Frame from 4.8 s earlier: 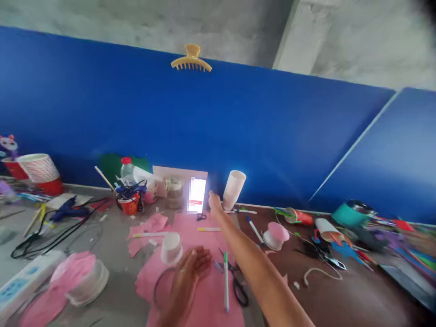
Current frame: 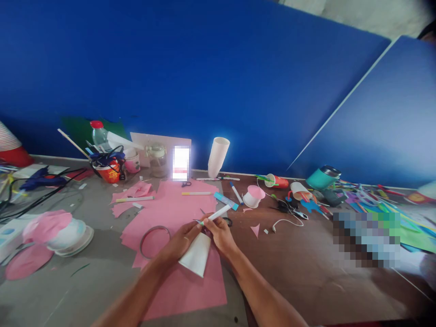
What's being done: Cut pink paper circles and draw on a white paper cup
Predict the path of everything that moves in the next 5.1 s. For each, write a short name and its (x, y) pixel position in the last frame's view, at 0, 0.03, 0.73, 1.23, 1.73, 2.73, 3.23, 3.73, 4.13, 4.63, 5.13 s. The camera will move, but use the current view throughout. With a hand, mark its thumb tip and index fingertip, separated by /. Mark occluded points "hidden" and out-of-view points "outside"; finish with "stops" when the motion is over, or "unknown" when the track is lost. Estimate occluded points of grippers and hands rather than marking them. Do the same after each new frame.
white paper cup: (196, 254) (196, 256) (194, 264) (181, 263) (193, 236) (201, 222) (204, 221) (197, 225) (200, 224) (201, 221) (195, 221)
white marker pen: (217, 214) (217, 214) (219, 212) (257, 202) (214, 230) (211, 234) (213, 231) (208, 237) (214, 234) (217, 235) (211, 235)
green marker cap: (201, 223) (201, 224) (206, 225) (195, 227) (183, 212) (183, 211) (188, 218) stops
left hand: (205, 223)/(203, 234) (205, 224)/(203, 235) (205, 227)/(204, 241) (196, 224)/(195, 244) (188, 210)/(191, 221) (188, 212)/(188, 210) (187, 213)/(187, 208) (200, 228)/(206, 212) (189, 216)/(205, 212) (199, 229)/(205, 211) (197, 228)/(203, 212)
right hand: (205, 217)/(203, 221) (204, 218)/(203, 222) (208, 214)/(207, 224) (247, 197)/(241, 205) (203, 228)/(203, 210) (196, 234)/(211, 209) (197, 233)/(213, 208) (192, 241)/(206, 213) (197, 238)/(212, 210) (200, 239)/(215, 209) (197, 237)/(204, 213)

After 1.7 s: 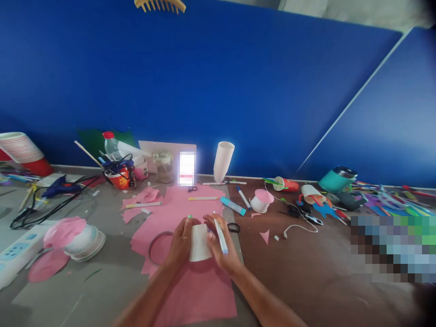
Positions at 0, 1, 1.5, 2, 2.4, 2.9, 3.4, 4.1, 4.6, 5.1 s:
white paper cup: (200, 243) (207, 228) (210, 227) (204, 231) (207, 230) (207, 227) (201, 227) (208, 236) (211, 240) (206, 246)
white marker pen: (221, 237) (218, 241) (220, 238) (215, 244) (221, 241) (224, 242) (218, 242) (218, 238) (223, 237) (213, 248)
green marker cap: (189, 218) (189, 217) (181, 221) stops
left hand: (194, 216)/(198, 227) (194, 218)/(194, 215) (194, 219)/(194, 213) (207, 235)/(212, 218) (196, 222)/(212, 218) (206, 236)/(212, 217) (204, 234)/(210, 218) (200, 230)/(200, 219) (184, 221)/(187, 214) (189, 234)/(198, 225)
right hand: (210, 234)/(209, 216) (203, 241)/(217, 215) (204, 240)/(220, 214) (199, 248)/(212, 219) (204, 245)/(218, 216) (207, 245)/(221, 215) (204, 243)/(211, 219) (208, 236)/(210, 219) (211, 234)/(215, 216) (201, 247)/(204, 225)

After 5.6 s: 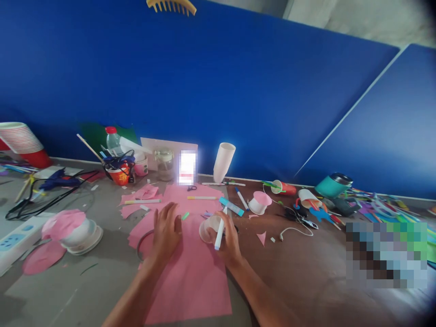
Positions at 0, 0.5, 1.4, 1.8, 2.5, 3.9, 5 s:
white paper cup: (210, 230) (209, 234) (209, 231) (220, 221) (227, 212) (173, 217) (170, 221)
white marker pen: (220, 232) (218, 235) (221, 231) (234, 228) (232, 218) (221, 225) (231, 223)
thin dark ring: (149, 245) (149, 245) (156, 247) (158, 248) (194, 240) stops
left hand: (177, 216)/(180, 206) (186, 222)/(190, 219) (172, 225)/(170, 213) (161, 248)/(162, 230) (202, 250)/(199, 229) (177, 221)/(165, 205) (208, 211)/(211, 212)
right hand: (211, 227)/(215, 212) (210, 230)/(213, 214) (210, 228)/(214, 213) (222, 220)/(232, 206) (225, 212)/(233, 200) (216, 220)/(215, 207) (226, 216)/(226, 203)

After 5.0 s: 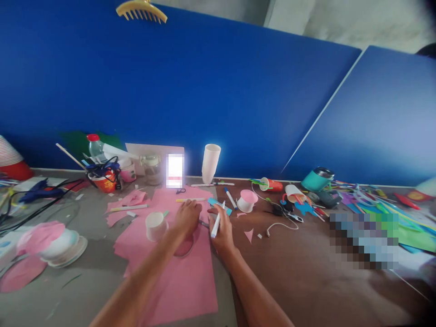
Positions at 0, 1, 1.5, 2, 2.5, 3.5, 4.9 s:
white paper cup: (156, 226) (156, 226) (156, 226) (156, 226) (156, 226) (156, 226) (142, 218)
white marker pen: (217, 223) (213, 239) (206, 236) (204, 241) (208, 232) (194, 205) (194, 205)
thin dark ring: (182, 244) (182, 244) (182, 244) (182, 244) (182, 244) (182, 244) (195, 229)
purple marker cap: hidden (190, 215) (192, 218) (190, 216) (187, 212) (180, 203) (180, 203)
left hand: (195, 213)/(199, 213) (193, 213)/(191, 210) (193, 215)/(193, 212) (196, 220)/(195, 213) (192, 218)/(189, 205) (145, 261)/(148, 255) (152, 220)/(142, 202)
right hand: (211, 216)/(211, 204) (207, 232)/(205, 229) (202, 231)/(194, 227) (200, 233)/(191, 220) (205, 222)/(200, 212) (210, 229)/(208, 222) (186, 238)/(192, 219)

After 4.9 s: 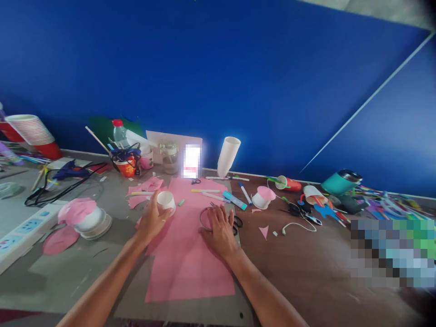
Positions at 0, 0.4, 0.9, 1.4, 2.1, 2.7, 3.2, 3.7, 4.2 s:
white paper cup: (166, 203) (176, 201) (176, 197) stops
thin dark ring: (210, 219) (210, 218) (210, 218) (209, 218) (210, 214) (211, 209) stops
large pink paper sheet: (187, 245) (187, 245) (187, 245) (187, 245) (192, 241) (191, 237) (193, 231) (187, 233) (185, 230)
left hand: (170, 206)/(161, 189) (176, 204)/(168, 188) (150, 204)/(152, 202) (153, 201)/(152, 196) (177, 270)/(179, 237) (179, 256)/(180, 231) (186, 243)/(184, 227) (183, 239)/(185, 227) (185, 239)/(185, 227)
right hand: (201, 227)/(207, 210) (202, 228)/(206, 213) (203, 225)/(206, 213) (203, 224)/(207, 213) (202, 229)/(204, 216) (204, 227)/(205, 214) (206, 225)/(207, 212) (197, 235)/(196, 220) (190, 256)/(191, 231)

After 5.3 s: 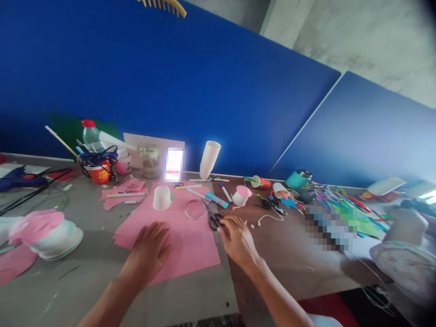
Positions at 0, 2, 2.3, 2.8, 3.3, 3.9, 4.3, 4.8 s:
thin dark ring: (195, 209) (161, 258) (161, 258) (160, 260) (159, 261) (157, 266) stops
large black-handled scissors: (213, 217) (217, 225) stops
left hand: (167, 243)/(171, 232) (155, 234)/(163, 231) (152, 232)/(160, 226) (150, 229)/(156, 222) (150, 230)/(156, 223) (148, 229)/(155, 222) (148, 229)/(155, 222) (154, 234)/(156, 224)
right hand: (222, 226)/(219, 224) (171, 273)/(167, 274) (162, 279)/(162, 246) (153, 282)/(155, 248) (154, 283)/(157, 248) (155, 287)/(156, 251) stops

